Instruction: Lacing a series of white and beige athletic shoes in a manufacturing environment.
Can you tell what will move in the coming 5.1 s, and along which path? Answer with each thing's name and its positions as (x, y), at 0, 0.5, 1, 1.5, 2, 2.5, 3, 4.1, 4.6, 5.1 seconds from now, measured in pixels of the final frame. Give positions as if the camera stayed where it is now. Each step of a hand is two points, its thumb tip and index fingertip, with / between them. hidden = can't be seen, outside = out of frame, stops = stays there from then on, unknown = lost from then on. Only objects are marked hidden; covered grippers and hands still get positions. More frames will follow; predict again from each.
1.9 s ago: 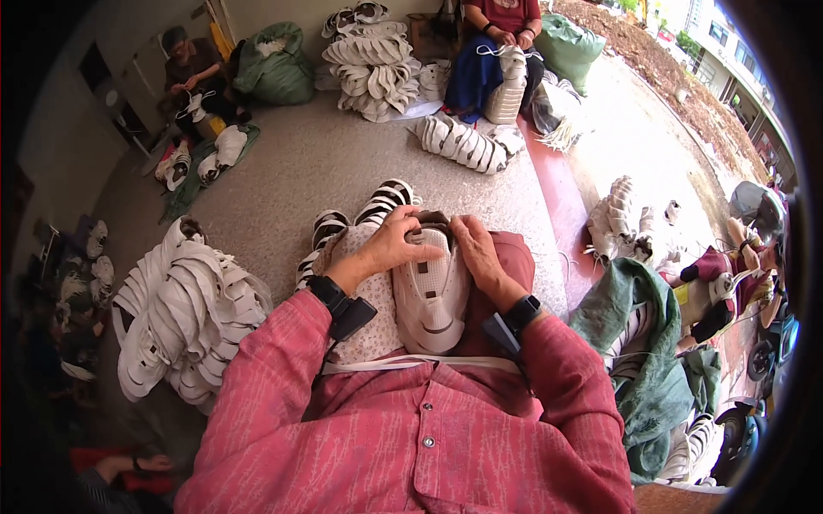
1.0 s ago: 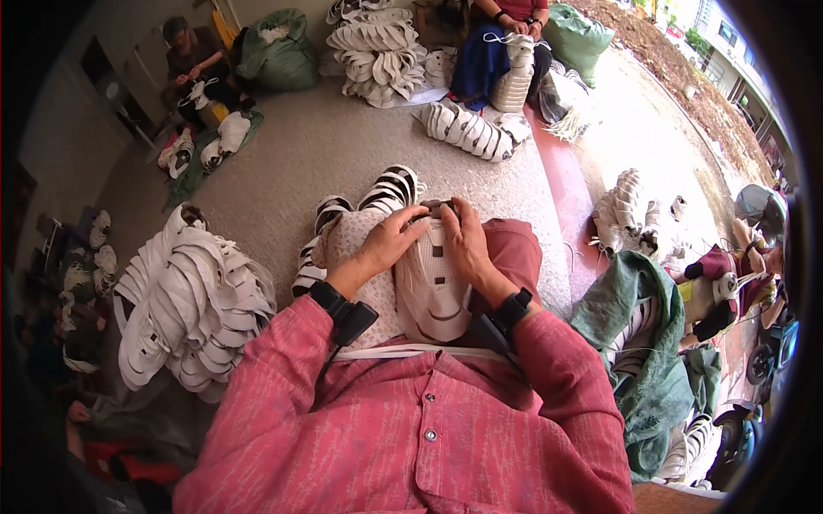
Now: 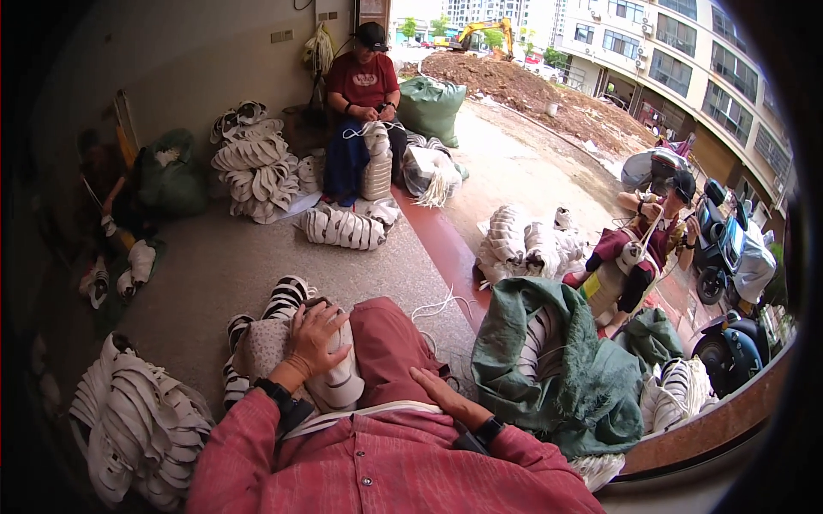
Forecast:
white flat shoelace: hidden hidden hidden (408, 394) (315, 328) (312, 354) (331, 389) (345, 399) (336, 393) (334, 391)
left hand: (346, 349)/(345, 317) (344, 348)/(342, 316) (361, 430)/(362, 421) (369, 407)/(372, 402) (208, 338)/(217, 370) (129, 380)/(132, 372) (107, 393)/(112, 387) (336, 314)/(322, 306) (307, 297)/(308, 291) (302, 337)/(311, 332)
right hand: (416, 383)/(409, 367) (426, 407)/(424, 387) (417, 432)/(420, 422) (445, 383)/(445, 381) (443, 303)/(446, 309) (528, 279)/(517, 291) (602, 275)/(593, 272) (339, 281)/(332, 297) (331, 285)/(330, 296) (360, 345)/(357, 340)

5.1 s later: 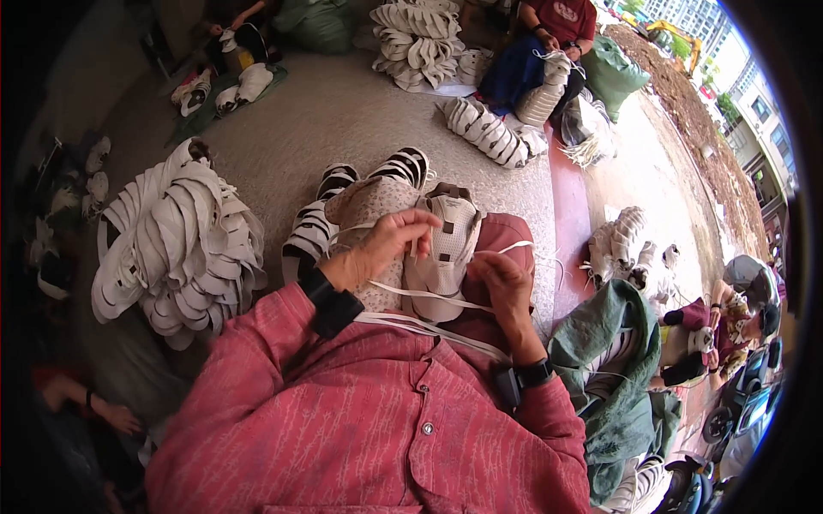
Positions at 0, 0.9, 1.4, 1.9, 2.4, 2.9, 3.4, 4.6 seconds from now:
white flat shoelace: (424, 294) (421, 294) (420, 294) (420, 294) (420, 295) (421, 295) (422, 296) (428, 251)
left hand: (424, 221)/(437, 220) (437, 265)/(440, 258) (437, 266)/(440, 257) (436, 265)/(439, 258) (438, 266)/(440, 257) (436, 267)/(439, 255) (433, 261)/(432, 254) (354, 193)/(362, 196)
right hand: (479, 262)/(477, 254) (460, 270)/(463, 266) (458, 270)/(460, 265) (459, 269)/(461, 266) (462, 267)/(464, 263) (459, 263)/(458, 260) (456, 266)/(456, 258) (488, 259)/(489, 250)

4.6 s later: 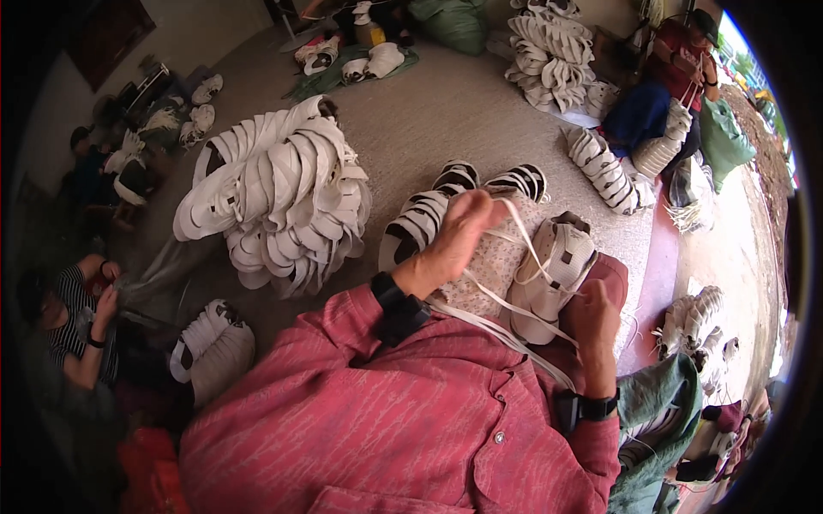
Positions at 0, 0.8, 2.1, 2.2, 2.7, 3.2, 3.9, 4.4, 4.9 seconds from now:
white flat shoelace: (540, 272) (549, 284) (557, 288) (558, 290) (559, 294) (558, 299) (559, 298) (555, 291) (542, 279)
left hand: (492, 196)/(498, 201) (274, 206)/(275, 200) (564, 280)/(567, 275) (563, 280)/(566, 275) (558, 281)/(563, 278) (559, 284)/(562, 284) (561, 290)/(565, 288) (568, 243)/(572, 239) (529, 228)/(538, 212)
right hand: (587, 297)/(590, 289) (701, 419)/(709, 407) (565, 305)/(567, 306) (566, 305)/(566, 307) (565, 302)/(562, 306) (570, 302)/(581, 283) (568, 300)/(580, 292) (568, 301)/(577, 293) (559, 284)/(561, 273)

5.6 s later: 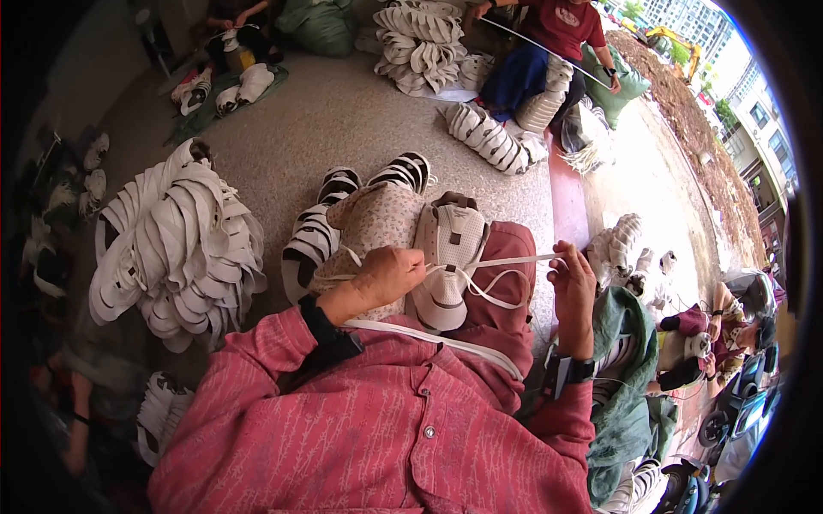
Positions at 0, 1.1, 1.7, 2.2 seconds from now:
left hand: (423, 268)/(414, 269) (429, 271)/(434, 248) (431, 267)/(430, 254) (465, 237)/(459, 227)
right hand: (575, 247)/(562, 242) (454, 261)/(447, 256) (450, 264)/(443, 260) (564, 161)/(558, 157)

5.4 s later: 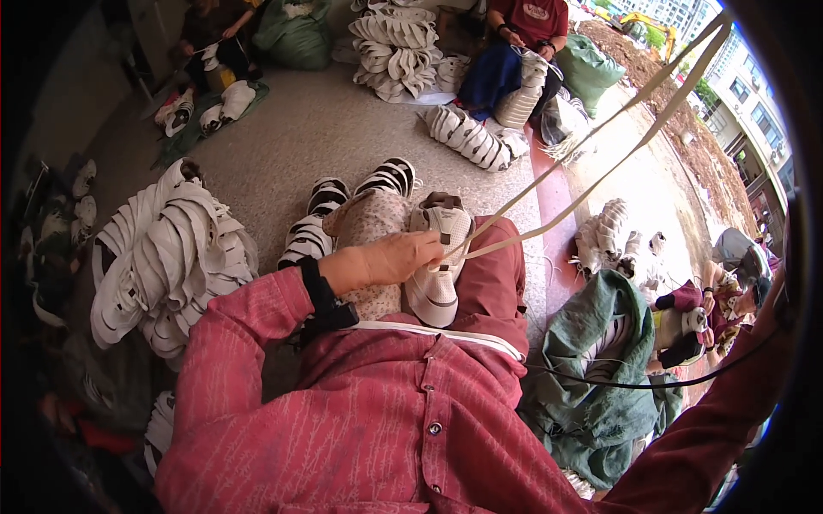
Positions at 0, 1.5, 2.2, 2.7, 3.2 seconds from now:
white flat shoelace: (566, 186) hidden (599, 140) (620, 87) (584, 56)
left hand: (428, 262)/(433, 259) (444, 331)/(446, 318) (442, 316)/(443, 312) (449, 266)/(453, 250) (452, 267)/(453, 254)

